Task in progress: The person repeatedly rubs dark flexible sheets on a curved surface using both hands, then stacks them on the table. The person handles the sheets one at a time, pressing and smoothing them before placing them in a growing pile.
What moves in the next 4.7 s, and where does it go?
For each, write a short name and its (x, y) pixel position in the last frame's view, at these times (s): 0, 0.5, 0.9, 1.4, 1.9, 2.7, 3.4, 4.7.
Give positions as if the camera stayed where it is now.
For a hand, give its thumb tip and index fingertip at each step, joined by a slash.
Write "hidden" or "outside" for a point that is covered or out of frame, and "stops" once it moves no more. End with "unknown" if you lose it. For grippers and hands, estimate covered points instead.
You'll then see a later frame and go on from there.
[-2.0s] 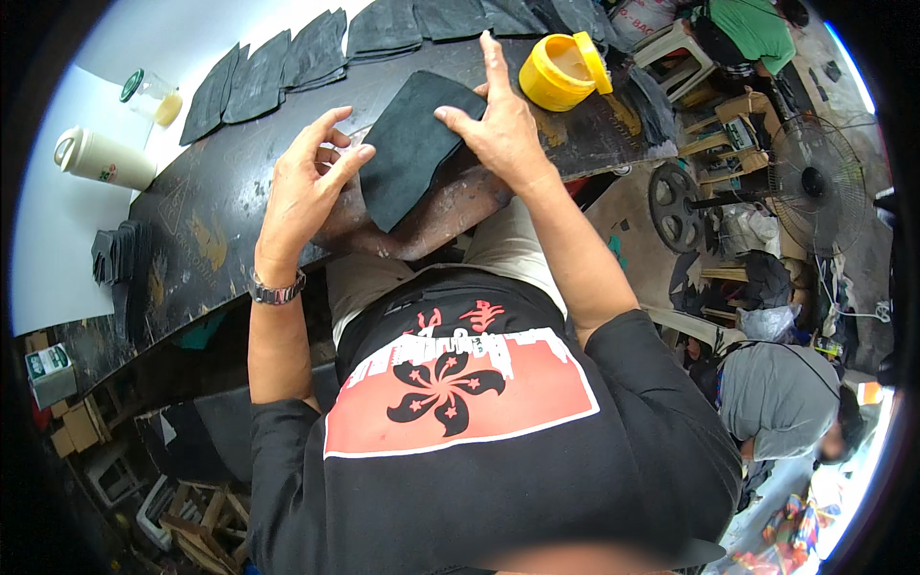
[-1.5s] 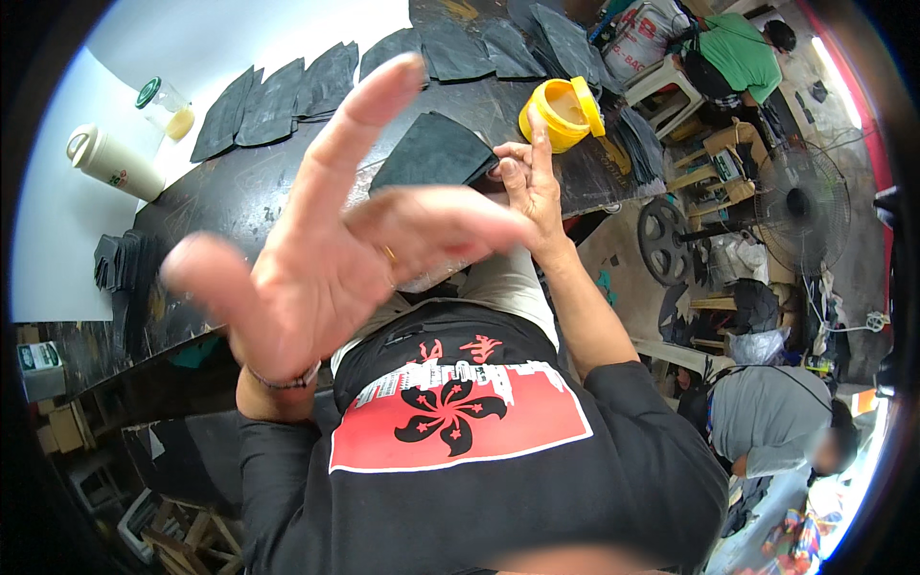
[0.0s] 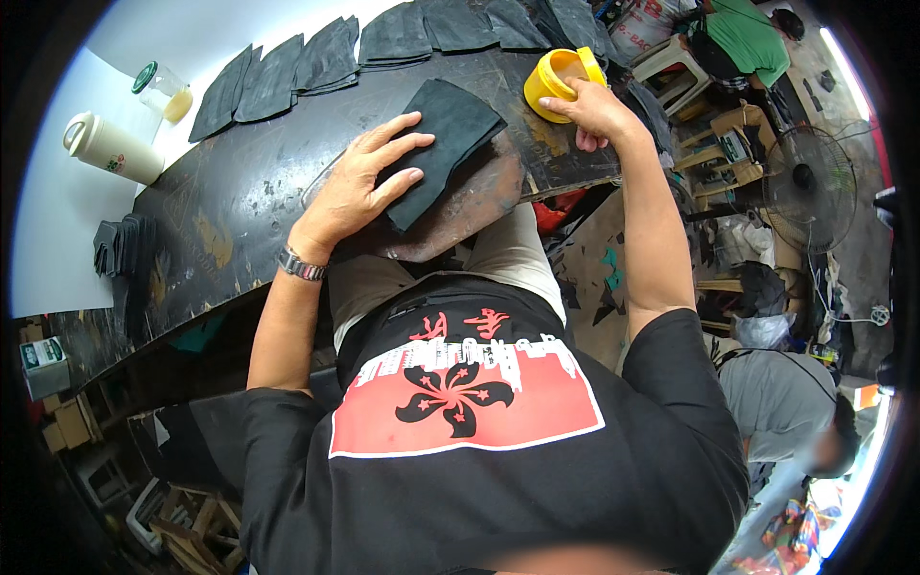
dark leather sheet: (443, 144) (440, 148) (435, 159) (434, 157) (421, 168) (441, 151) (438, 147) (425, 142)
left hand: (417, 176)/(426, 140) (420, 145)/(428, 102) (433, 133)/(447, 106) (431, 130)/(451, 103) (421, 133)/(444, 108) (427, 129)/(439, 85) (397, 154)/(406, 127) (393, 154)/(414, 122)
right hand: (538, 99)/(562, 93) (554, 129)/(576, 124) (462, 166)/(475, 112) (465, 165)/(498, 106) (444, 218)/(434, 156) (514, 137)/(517, 104) (562, 110)/(588, 117) (416, 261)/(385, 201)

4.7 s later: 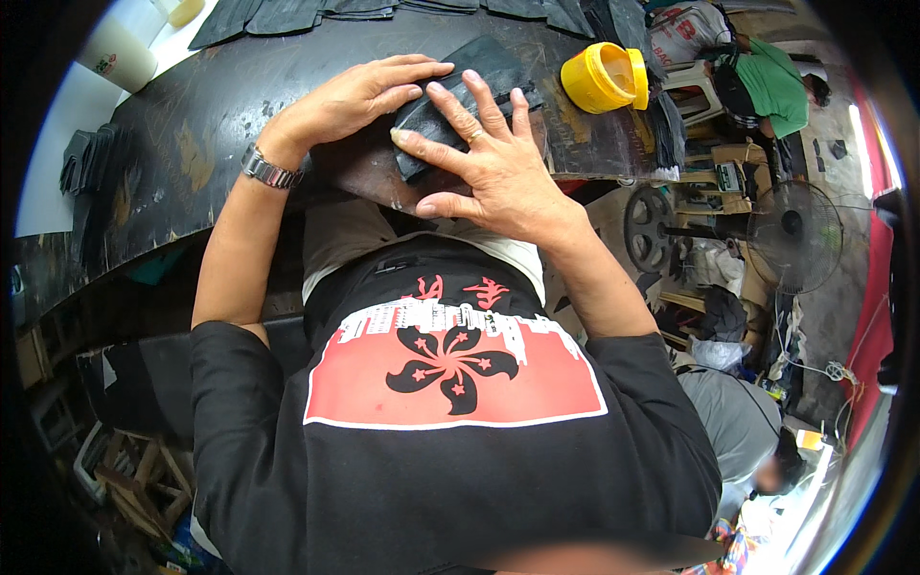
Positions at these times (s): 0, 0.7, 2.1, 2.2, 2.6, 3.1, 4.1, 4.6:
dark leather sheet: (457, 93) (447, 101) (457, 108) (457, 109) (453, 111) (450, 114) (433, 119) (429, 123)
left hand: (417, 98)/(446, 71) (419, 92)/(444, 69) (411, 105)/(415, 85) (412, 106)/(416, 86) (414, 107)/(416, 88) (412, 111)/(416, 92) (403, 60)/(433, 51) (405, 68)/(434, 55)
right hand: (419, 217)/(400, 146) (417, 188)/(410, 127) (493, 93)/(507, 56) (479, 104)/(512, 57) (463, 100)/(504, 43) (457, 98)/(464, 40) (430, 136)/(417, 86) (427, 135)/(414, 99)

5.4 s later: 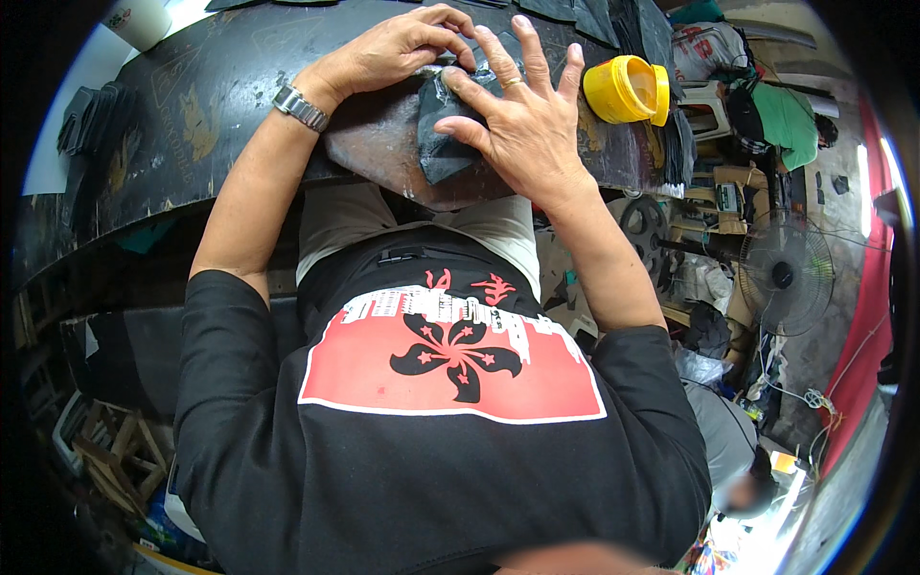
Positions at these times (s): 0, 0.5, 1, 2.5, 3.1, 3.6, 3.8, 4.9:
dark leather sheet: (450, 112) (457, 107) (465, 109) (475, 101) (269, 106) (286, 110) (275, 101) (275, 101)
dark leather sheet: hidden hidden hidden hidden (471, 102) (472, 103) (472, 102) (485, 90)
stack of dark leather sheets: hidden hidden hidden hidden (470, 111) (474, 111) (473, 108) (486, 94)
left hand: (434, 61)/(470, 64) (438, 55)/(461, 58) (451, 68)/(463, 60) (462, 59)/(491, 27) (236, 79)/(242, 48) (270, 58)/(260, 0) (411, 178)/(422, 42) (483, 133)/(433, 41)
right hand: (437, 127)/(449, 80) (435, 178)/(422, 121) (484, 113)/(507, 57) (522, 134)/(534, 63) (512, 104)/(561, 56) (521, 104)/(579, 64) (516, 130)/(580, 71) (544, 106)/(578, 54)

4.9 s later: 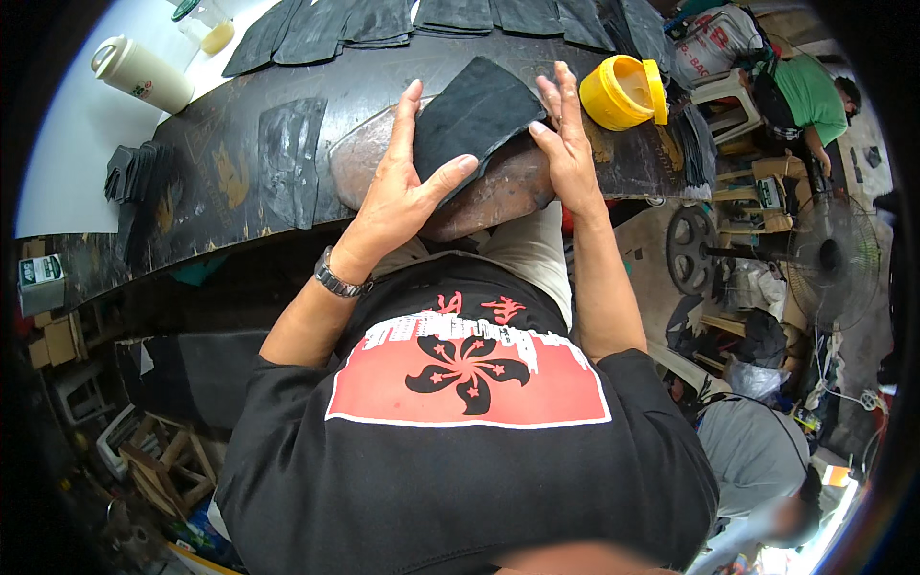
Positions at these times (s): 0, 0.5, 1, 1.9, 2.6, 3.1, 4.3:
dark leather sheet: (471, 121) (472, 129) (472, 129) (472, 129) (472, 129) (478, 137) (458, 151)
left hand: (471, 163)/(415, 84) (350, 116)/(326, 78) (393, 108)/(404, 76) (410, 120)/(417, 87) (435, 102)/(447, 79) (478, 104)/(496, 80) (470, 105)/(496, 78)
right hand: (536, 126)/(560, 67) (569, 102)/(592, 75) (545, 101)/(573, 69) (558, 110)/(587, 79) (616, 102)/(639, 107) (565, 123)/(542, 110) (464, 207)/(459, 140)

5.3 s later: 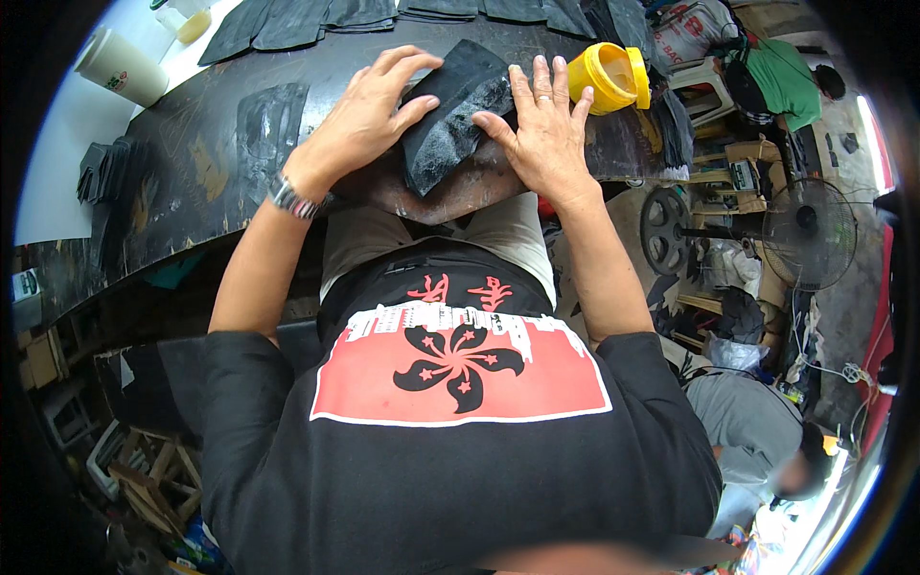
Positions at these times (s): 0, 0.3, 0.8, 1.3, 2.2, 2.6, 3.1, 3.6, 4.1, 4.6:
dark leather sheet: (454, 115) (448, 118) (460, 114) (463, 115) (447, 123) (440, 126) (437, 127) (436, 128) (438, 122) (449, 123)
left hand: (433, 99)/(439, 59) (426, 109)/(428, 76) (421, 105)/(412, 71) (421, 131)/(422, 105) (423, 135)/(409, 83) (422, 132)/(396, 62) (393, 78)/(435, 75) (396, 72)/(435, 72) stops
right hand: (470, 122)/(516, 64) (459, 136)/(475, 77) (585, 75)/(603, 94) (564, 78)/(565, 79) (457, 114)/(457, 52) (443, 162)/(424, 99) (436, 155)/(423, 97) (434, 157)/(438, 103) (426, 203)/(402, 145) (479, 181)/(458, 151)

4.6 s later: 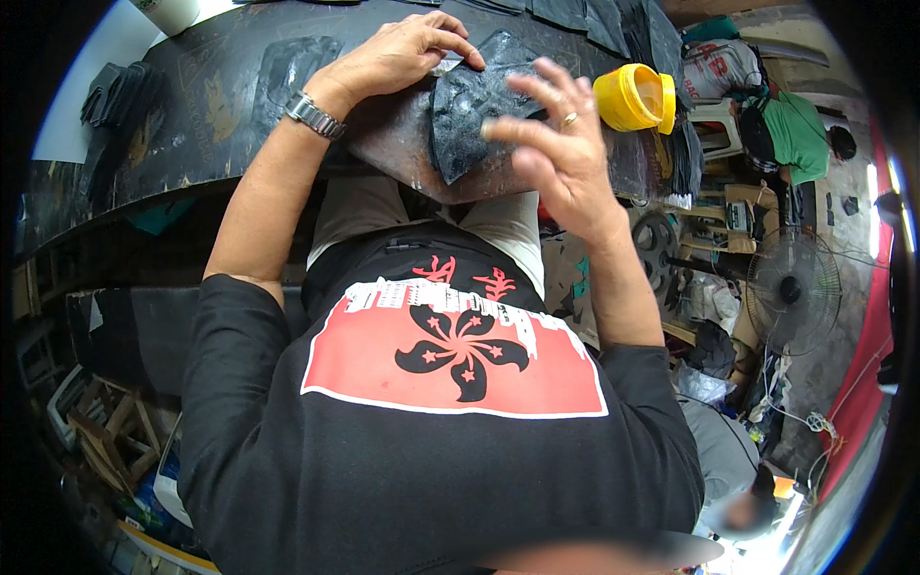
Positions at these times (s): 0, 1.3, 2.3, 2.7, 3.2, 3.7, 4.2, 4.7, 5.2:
dark leather sheet: (474, 109) (487, 110) (494, 93) (187, 49) (228, 89) (233, 91) (238, 79) stops
left hand: (437, 54)/(470, 60) (472, 76)/(478, 48) (467, 41)/(495, 7) (152, 53)/(159, 23) (195, 62)/(196, 42) (207, 69)/(201, 41) (216, 38)/(204, 11) (396, 136)/(439, 99) (403, 123)/(440, 91)
right hand: (502, 170)/(486, 136) (518, 115)/(538, 71) (548, 129)/(581, 61) (568, 101)/(595, 51) (585, 97)/(600, 56) (577, 92)/(591, 56) (579, 98)/(604, 62) (615, 111)/(639, 95) (629, 105)/(643, 108)

